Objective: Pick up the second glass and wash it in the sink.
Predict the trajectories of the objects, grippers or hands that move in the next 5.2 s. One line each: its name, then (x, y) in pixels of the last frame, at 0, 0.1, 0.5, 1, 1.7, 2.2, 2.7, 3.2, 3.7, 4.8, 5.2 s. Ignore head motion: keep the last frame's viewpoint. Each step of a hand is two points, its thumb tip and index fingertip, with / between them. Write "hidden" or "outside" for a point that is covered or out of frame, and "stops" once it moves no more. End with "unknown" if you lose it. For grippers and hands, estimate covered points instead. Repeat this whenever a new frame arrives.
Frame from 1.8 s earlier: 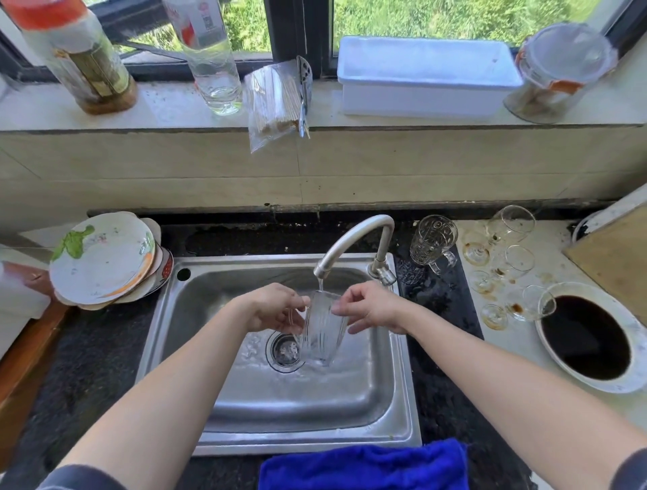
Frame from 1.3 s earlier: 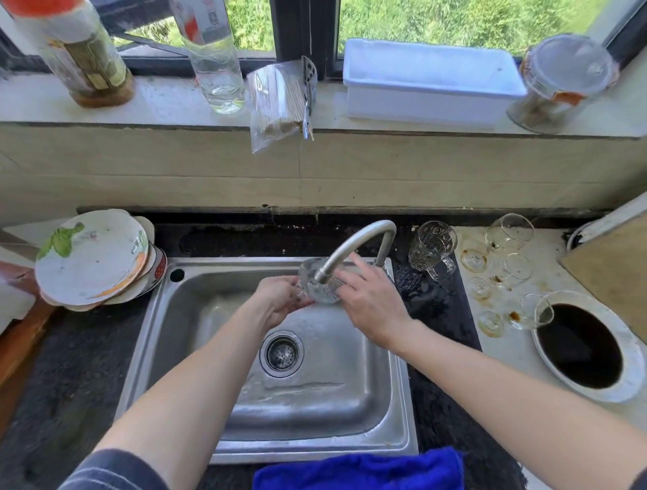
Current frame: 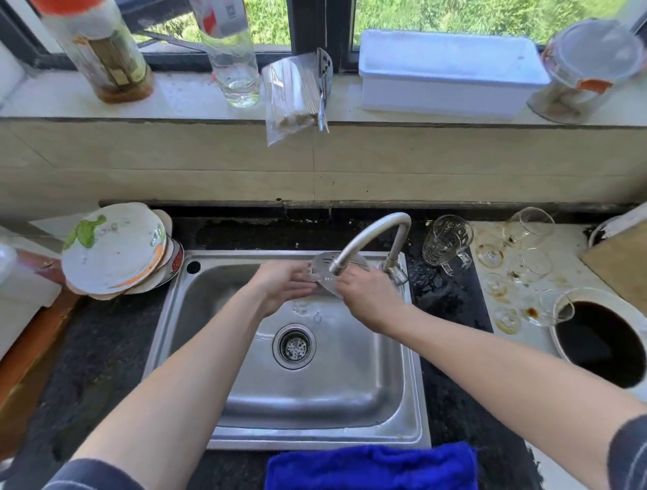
ribbed clear glass mug: (332, 271) (334, 268) (322, 276) (322, 275) (311, 286) (303, 299) (307, 297) (317, 309) (338, 305) (338, 297) (334, 304)
left hand: (307, 268)/(312, 271) (294, 260)/(306, 266) (302, 255)/(324, 263) (304, 253)/(320, 269) (304, 268)/(308, 277) (287, 284)/(291, 290) (294, 294)/(296, 298) (327, 279)/(323, 281) (332, 276)/(325, 290) (312, 300)/(320, 295) (317, 299)/(317, 290)
right hand: (357, 305)/(347, 299) (339, 287)/(330, 281) (343, 304)/(319, 283) (341, 304)/(321, 294) (339, 305)/(317, 296) (320, 324)/(318, 320) (318, 317)/(309, 300) (343, 299)/(339, 291) (351, 268)/(348, 274) (339, 262)/(351, 248) (332, 266)/(333, 260)

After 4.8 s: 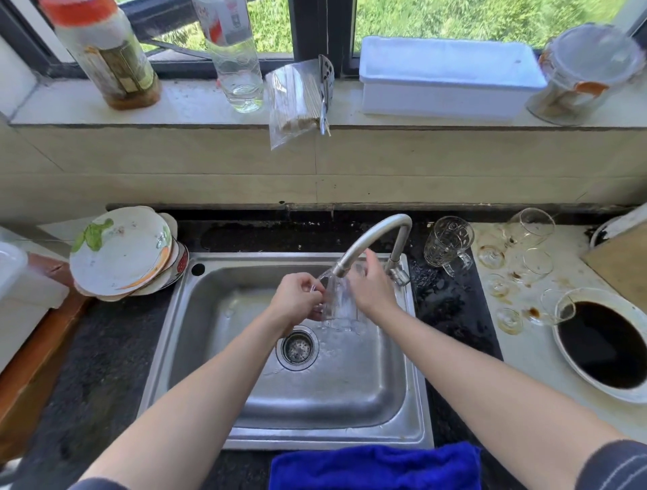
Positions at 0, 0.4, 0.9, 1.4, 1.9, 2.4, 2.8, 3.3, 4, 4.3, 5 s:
ribbed clear glass mug: (340, 298) (336, 304) (333, 302) (330, 297) (330, 299) (326, 310) (318, 291) (326, 296) (319, 301) (322, 298) (338, 311)
left hand: (315, 300)/(322, 296) (319, 299)/(319, 291) (318, 297)/(320, 314) (323, 299)/(327, 308) (317, 298)/(324, 306) (312, 296)/(315, 310) (315, 300)/(322, 306) (316, 301)/(317, 312) (320, 316)/(309, 323) (320, 326)/(332, 326) (322, 297)/(316, 304)
right hand: (341, 263)/(353, 249) (335, 267)/(335, 261) (329, 266)/(341, 257) (342, 265)/(338, 271) (346, 261)/(338, 271) (329, 274)/(328, 281) (333, 270)/(335, 270) (335, 265)/(326, 269) (332, 277)/(321, 275) (343, 273)/(348, 272) (323, 284)/(330, 278)

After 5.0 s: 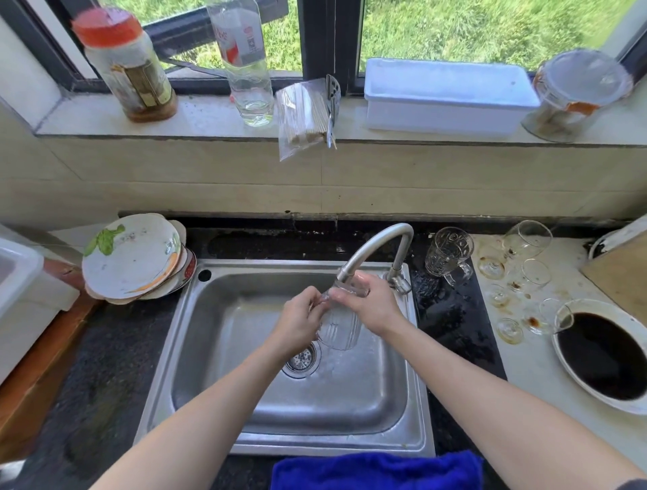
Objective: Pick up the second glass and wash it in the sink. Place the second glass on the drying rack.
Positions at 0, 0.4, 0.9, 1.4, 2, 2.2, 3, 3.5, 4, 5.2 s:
ribbed clear glass mug: (342, 316) (335, 315) (340, 309) (337, 304) (351, 301) (383, 301) (604, 477) hidden hidden hidden
left hand: (326, 302)/(320, 309) (319, 304)/(319, 310) (327, 306)/(323, 278) (306, 286)/(316, 295) (318, 308)/(321, 303) (352, 291)/(355, 297) (454, 346)/(444, 359) outside unknown
right hand: (327, 289)/(334, 284) (338, 283)/(332, 280) (350, 273)/(337, 289) (350, 277)/(352, 284) (356, 310)/(366, 315) (378, 310)/(393, 318) (535, 422)/(535, 437) outside unknown

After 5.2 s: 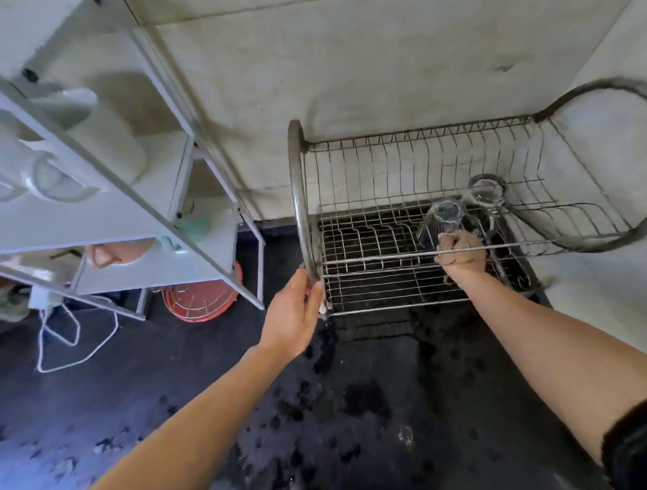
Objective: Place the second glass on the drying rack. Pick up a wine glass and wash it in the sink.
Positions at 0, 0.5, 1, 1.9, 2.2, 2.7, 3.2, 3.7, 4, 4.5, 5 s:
ribbed clear glass mug: (441, 224) (438, 219) (386, 287) hidden hidden hidden hidden hidden hidden hidden hidden
left hand: (321, 282)/(316, 289) (307, 293)/(305, 284) (68, 441)/(78, 429) outside outside outside outside outside outside outside outside
right hand: (444, 233)/(444, 251) (438, 246)/(452, 240) (203, 384)/(209, 380) outside outside outside outside outside outside outside outside

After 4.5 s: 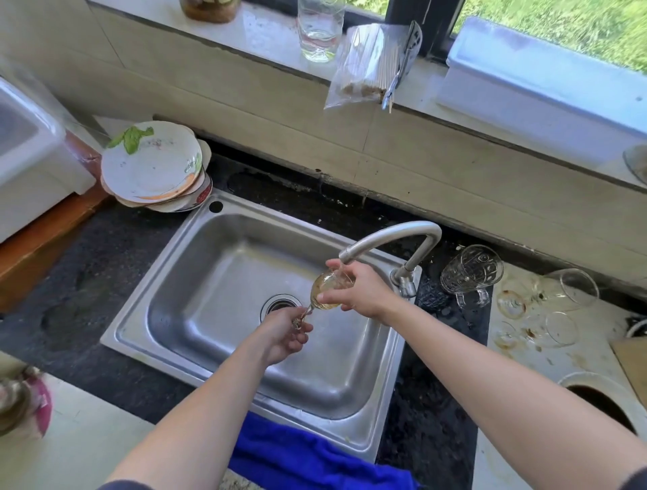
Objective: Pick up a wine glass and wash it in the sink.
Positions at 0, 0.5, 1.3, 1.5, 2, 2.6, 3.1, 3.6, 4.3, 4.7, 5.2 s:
small stemmed wine glass: (322, 297) (322, 296) (328, 279) (327, 280) (318, 261) (322, 278) (321, 276) (319, 287) (318, 300) (324, 287) (329, 283)
left hand: (306, 312)/(309, 316) (304, 303)/(307, 308) (297, 269)/(301, 282) (300, 281)/(305, 292) (298, 263)/(307, 271) (307, 266)/(315, 274) (305, 274)/(309, 272) (306, 296)/(305, 301) (297, 313)/(305, 323) (300, 293)/(303, 297) (308, 292)/(303, 298)
right hand: (317, 296)/(324, 269) (315, 290)/(326, 274) (333, 257)/(330, 258) (327, 267)/(338, 257) (331, 267)/(332, 267) (330, 301)/(317, 286) (318, 295)/(317, 295) (328, 305)/(323, 291) (335, 312)/(330, 294) (316, 298)/(315, 294) (331, 265)/(338, 274)

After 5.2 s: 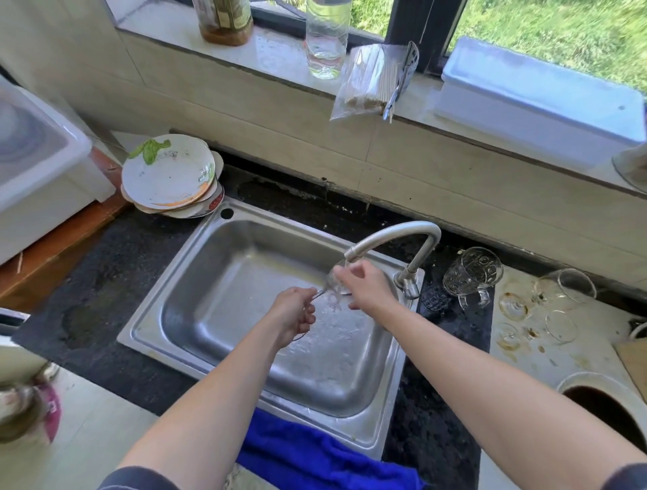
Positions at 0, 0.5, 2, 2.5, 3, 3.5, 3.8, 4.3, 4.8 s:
small stemmed wine glass: (335, 284) (328, 286) (364, 286) (335, 277) (333, 281) (329, 282) (328, 278) (329, 279) (328, 284)
left hand: (315, 292)/(310, 297) (302, 255)/(301, 269) (368, 267)/(369, 267) (313, 301)/(310, 287) (316, 303)/(318, 300) (295, 280)/(308, 275) (293, 272)/(306, 265) (293, 252)/(294, 261) (309, 294)/(312, 293)
right hand: (337, 265)/(343, 274) (324, 267)/(329, 278) (376, 279)/(370, 286) (332, 284)/(342, 255) (323, 276)/(335, 257) (324, 281)/(330, 271) (328, 272)/(331, 271) (321, 260)/(328, 269) (317, 293)/(325, 257)

